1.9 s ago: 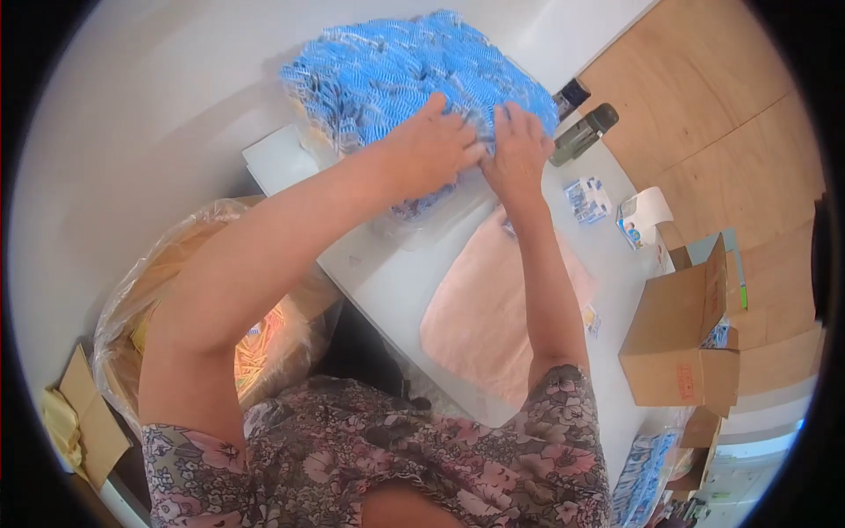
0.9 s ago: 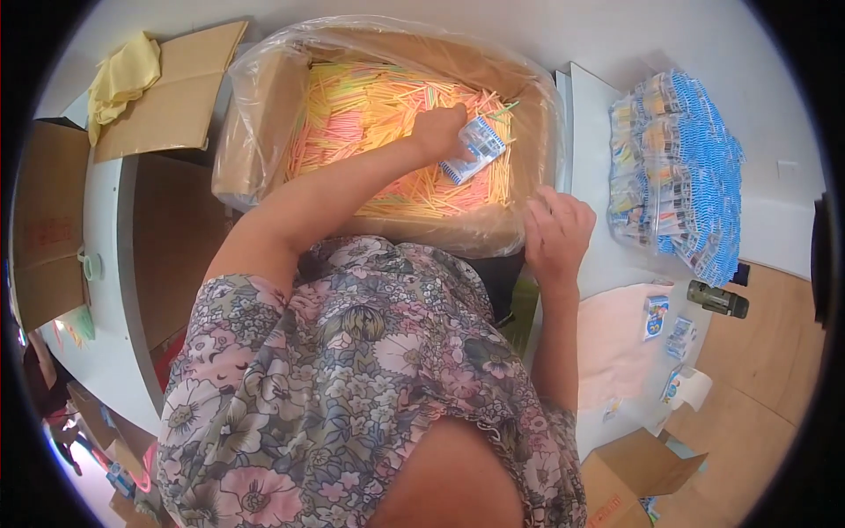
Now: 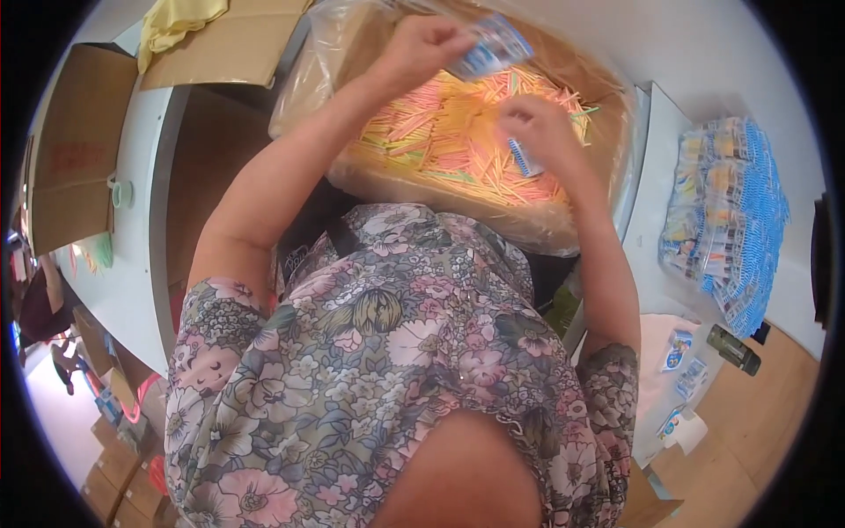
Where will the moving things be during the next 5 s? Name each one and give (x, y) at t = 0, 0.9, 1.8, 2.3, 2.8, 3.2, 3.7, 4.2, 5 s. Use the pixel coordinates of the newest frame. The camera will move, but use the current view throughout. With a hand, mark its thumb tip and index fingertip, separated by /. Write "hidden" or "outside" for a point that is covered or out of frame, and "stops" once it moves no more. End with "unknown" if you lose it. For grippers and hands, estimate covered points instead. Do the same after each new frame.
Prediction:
small blue and clear plastic packet: (488, 48) (419, 7) (495, 163) (500, 158) (507, 121) (494, 122) (499, 119) (517, 125) (503, 110)
bunch of pink sticks: hidden hidden (506, 111) (513, 97) (550, 175) (535, 163) (530, 172) (557, 122) (498, 120)
left hand: (469, 46)/(468, 50) (402, 9)/(414, 15) (488, 150)/(484, 148) (496, 140)/(496, 134) (500, 112)/(505, 122) (501, 112)/(498, 122) (491, 110)/(493, 112) (495, 120)/(502, 115) (496, 107)/(500, 120)
right hand: (503, 120)/(505, 113) (424, 89)/(426, 87) (506, 118)/(502, 88) (481, 90)/(497, 93) (533, 160)/(544, 168) (518, 147)/(531, 155) (514, 151)/(523, 154) (551, 89)/(559, 112) (522, 118)/(534, 94)

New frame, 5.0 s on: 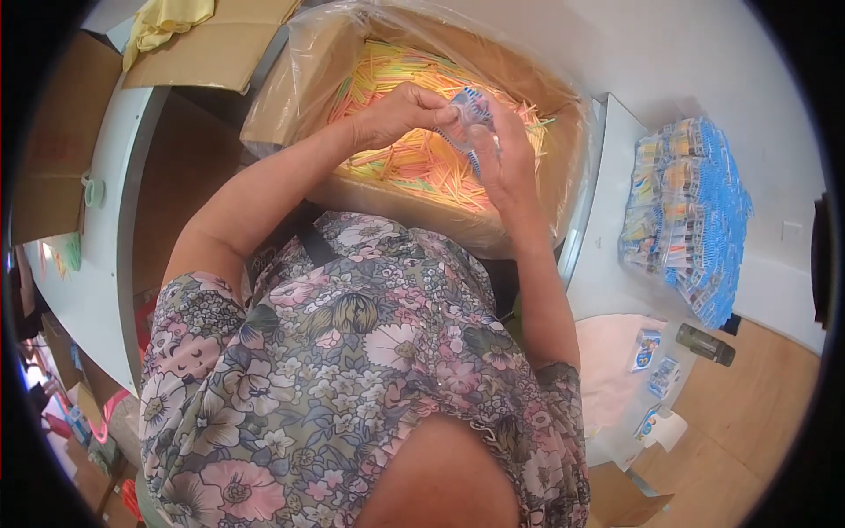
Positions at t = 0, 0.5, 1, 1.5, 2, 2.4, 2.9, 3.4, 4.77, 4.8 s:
small blue and clear plastic packet: (465, 119) (568, 278) (639, 354) stops
small blue and clear plastic packet: hidden (512, 147) (517, 153) (508, 147) (522, 147) (427, 50) (424, 70) (456, 148) (452, 163) (456, 158)
bunch of pink sticks: (459, 128) (560, 279) (638, 358) (637, 355) stops
bunch of pink and yellow sticks: hidden hidden hidden hidden hidden hidden (461, 141) (482, 109) (497, 128) (506, 130)
left hand: (457, 115)/(462, 129) (446, 137)/(448, 136) (496, 154)/(494, 126) (501, 124)/(497, 110) (532, 128)/(534, 123) (414, 47)/(417, 52) (425, 65)/(429, 72) (460, 145)/(453, 150) (465, 159)/(458, 161) (467, 156)/(460, 160)
right hand: (481, 122)/(493, 102) (588, 280)/(600, 265) (649, 353)/(660, 364) (650, 321)/(660, 317) (565, 160)/(586, 140) (469, 140)/(476, 136) (462, 144)/(467, 141) (464, 108)/(465, 113) (478, 119)/(488, 132) (483, 119)/(493, 132)

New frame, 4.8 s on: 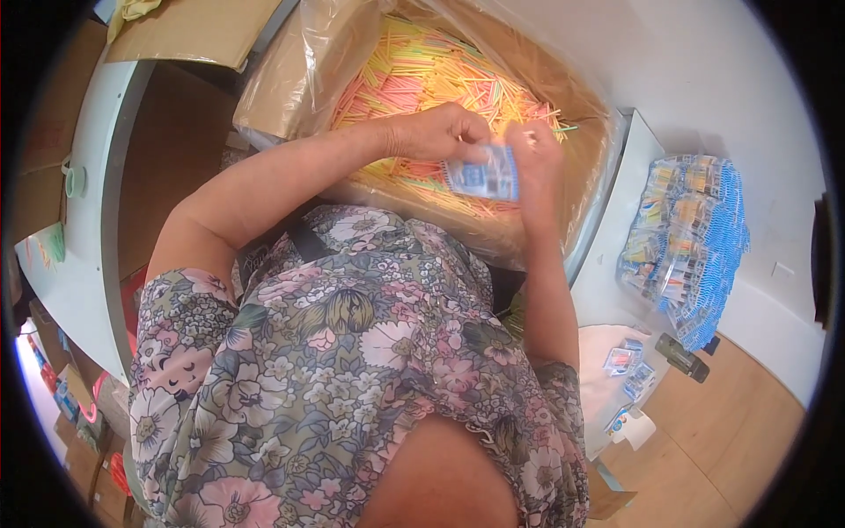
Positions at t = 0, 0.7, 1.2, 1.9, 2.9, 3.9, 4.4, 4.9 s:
small blue and clear plastic packet: (481, 173) (481, 132) (499, 148) (526, 171) (643, 354) (618, 362) stops
small blue and clear plastic packet: hidden (522, 155) hidden hidden (523, 161) (456, 170) (456, 142) (456, 157)
bunch of pink and yellow sticks: (529, 137) (505, 199) (534, 148) (533, 178) hidden hidden hidden (617, 367)
bunch of orange-yellow sticks: hidden hidden hidden hidden hidden (443, 91) (470, 83) (490, 98)
left hand: (484, 161)/(476, 162) (479, 125)/(478, 129) (479, 143)/(488, 137) (487, 141)/(487, 146) (520, 158)/(513, 151) (447, 159)/(440, 159) (459, 119)/(455, 121) (459, 143)/(456, 138)
right hand: (507, 123)/(514, 136) (489, 190)/(495, 185) (535, 116)/(534, 130) (510, 171)/(534, 154) (642, 337)/(653, 339) (446, 91)/(448, 86) (462, 93)/(462, 89) (474, 86)/(480, 93)

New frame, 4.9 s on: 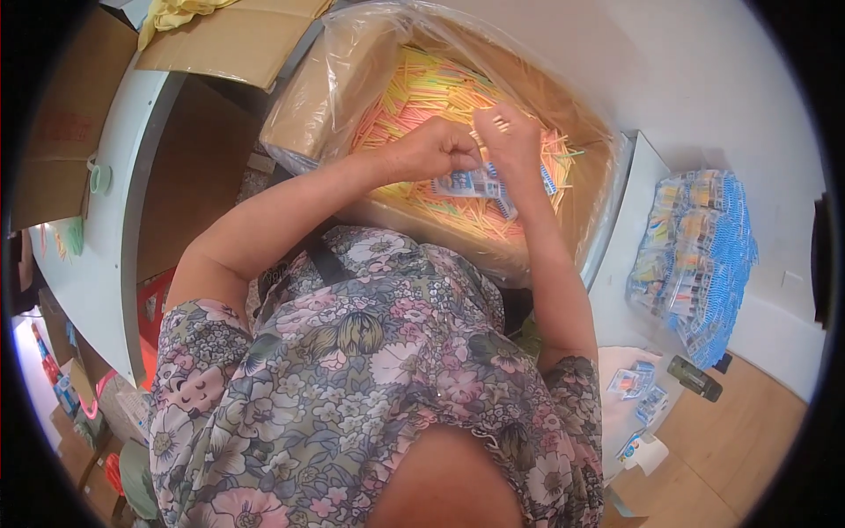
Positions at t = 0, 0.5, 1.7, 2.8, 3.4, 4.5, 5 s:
small blue and clear plastic packet: (469, 182) (476, 154) (543, 221) (625, 373) stops
small blue and clear plastic packet: hidden (520, 187) (520, 187) (534, 178) (457, 49) (491, 159) (504, 156)
bunch of orange-yellow sticks: (499, 125) (538, 203) (536, 224) (625, 376) stops
bunch of yellow sticks: hidden hidden hidden hidden hidden (498, 112) (523, 197)
left hand: (471, 169)/(468, 165) (476, 150)/(471, 151) (485, 166)/(479, 164) (524, 172)/(520, 165) (447, 53)/(455, 50) (480, 159)/(483, 155) (496, 150)/(502, 155)
right hand: (485, 114)/(491, 122) (533, 171)/(535, 184) (560, 225)/(569, 213) (579, 215)/(594, 203) (462, 131)/(460, 120) (489, 118)/(492, 126) (522, 170)/(531, 173)

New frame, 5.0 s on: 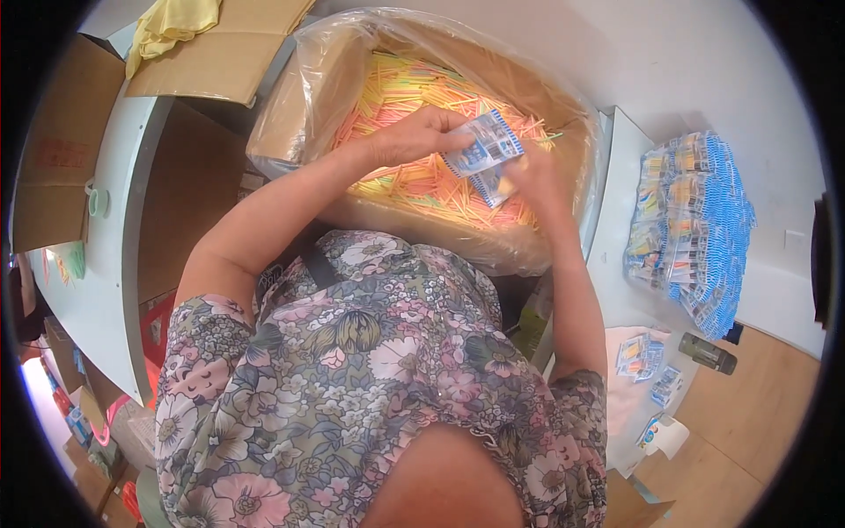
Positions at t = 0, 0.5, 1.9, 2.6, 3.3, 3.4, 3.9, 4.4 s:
small blue and clear plastic packet: (481, 144) (490, 148) (482, 134) (519, 133) (487, 132) (484, 127) (494, 135) (502, 145)
bunch of yellow sticks: (508, 185) (541, 170) hidden hidden hidden hidden hidden hidden
left hand: (473, 140)/(481, 145) (471, 136)/(475, 142) (469, 144)/(484, 144) (496, 120)/(498, 118) (466, 130)/(461, 121) (461, 128)/(460, 117) (478, 125)/(473, 121) (480, 140)/(478, 131)
right hand: (503, 158)/(513, 160) (537, 132)/(538, 153) (499, 114)/(499, 102) (508, 123)/(516, 109) (480, 132)/(485, 113) (486, 124)/(487, 111) (486, 130)/(493, 109) (531, 125)/(518, 116)

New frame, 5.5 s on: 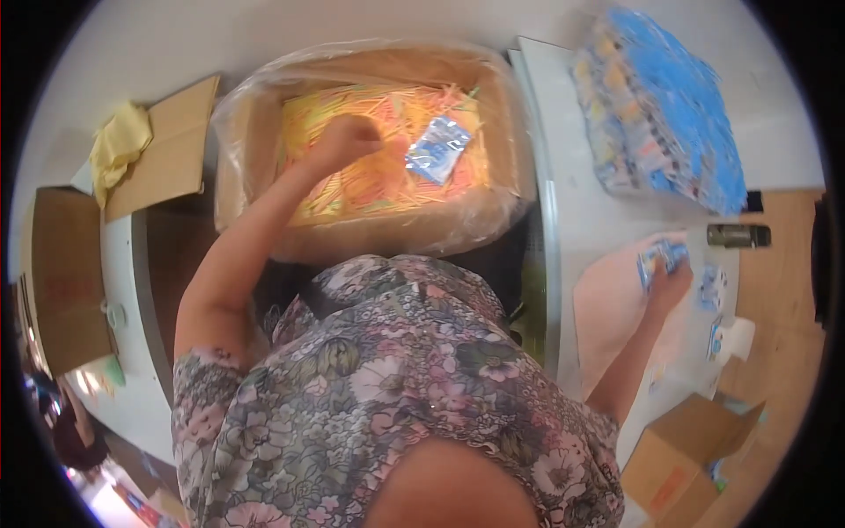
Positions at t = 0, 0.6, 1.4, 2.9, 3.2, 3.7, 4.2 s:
small blue and clear plastic packet: (659, 263) (652, 255) (627, 232) stops
small blue and clear plastic packet: (440, 145) (435, 136) (328, 90) (275, 92) (278, 86) (275, 96) (359, 142)
bunch of yellow-green sticks: hidden hidden hidden hidden hidden (347, 120) (371, 97)
left hand: (382, 148)/(376, 141) (424, 137)/(413, 129) (324, 93)/(334, 98) (265, 90)/(276, 82) (270, 88)/(279, 80) (271, 95)/(280, 89) (358, 129)/(367, 129)
right hand: (663, 258)/(682, 255) (639, 233)/(647, 220) (411, 148)/(418, 145) (349, 125)/(356, 122) (321, 124)/(319, 125) (345, 125)/(354, 120) (365, 104)/(363, 104)

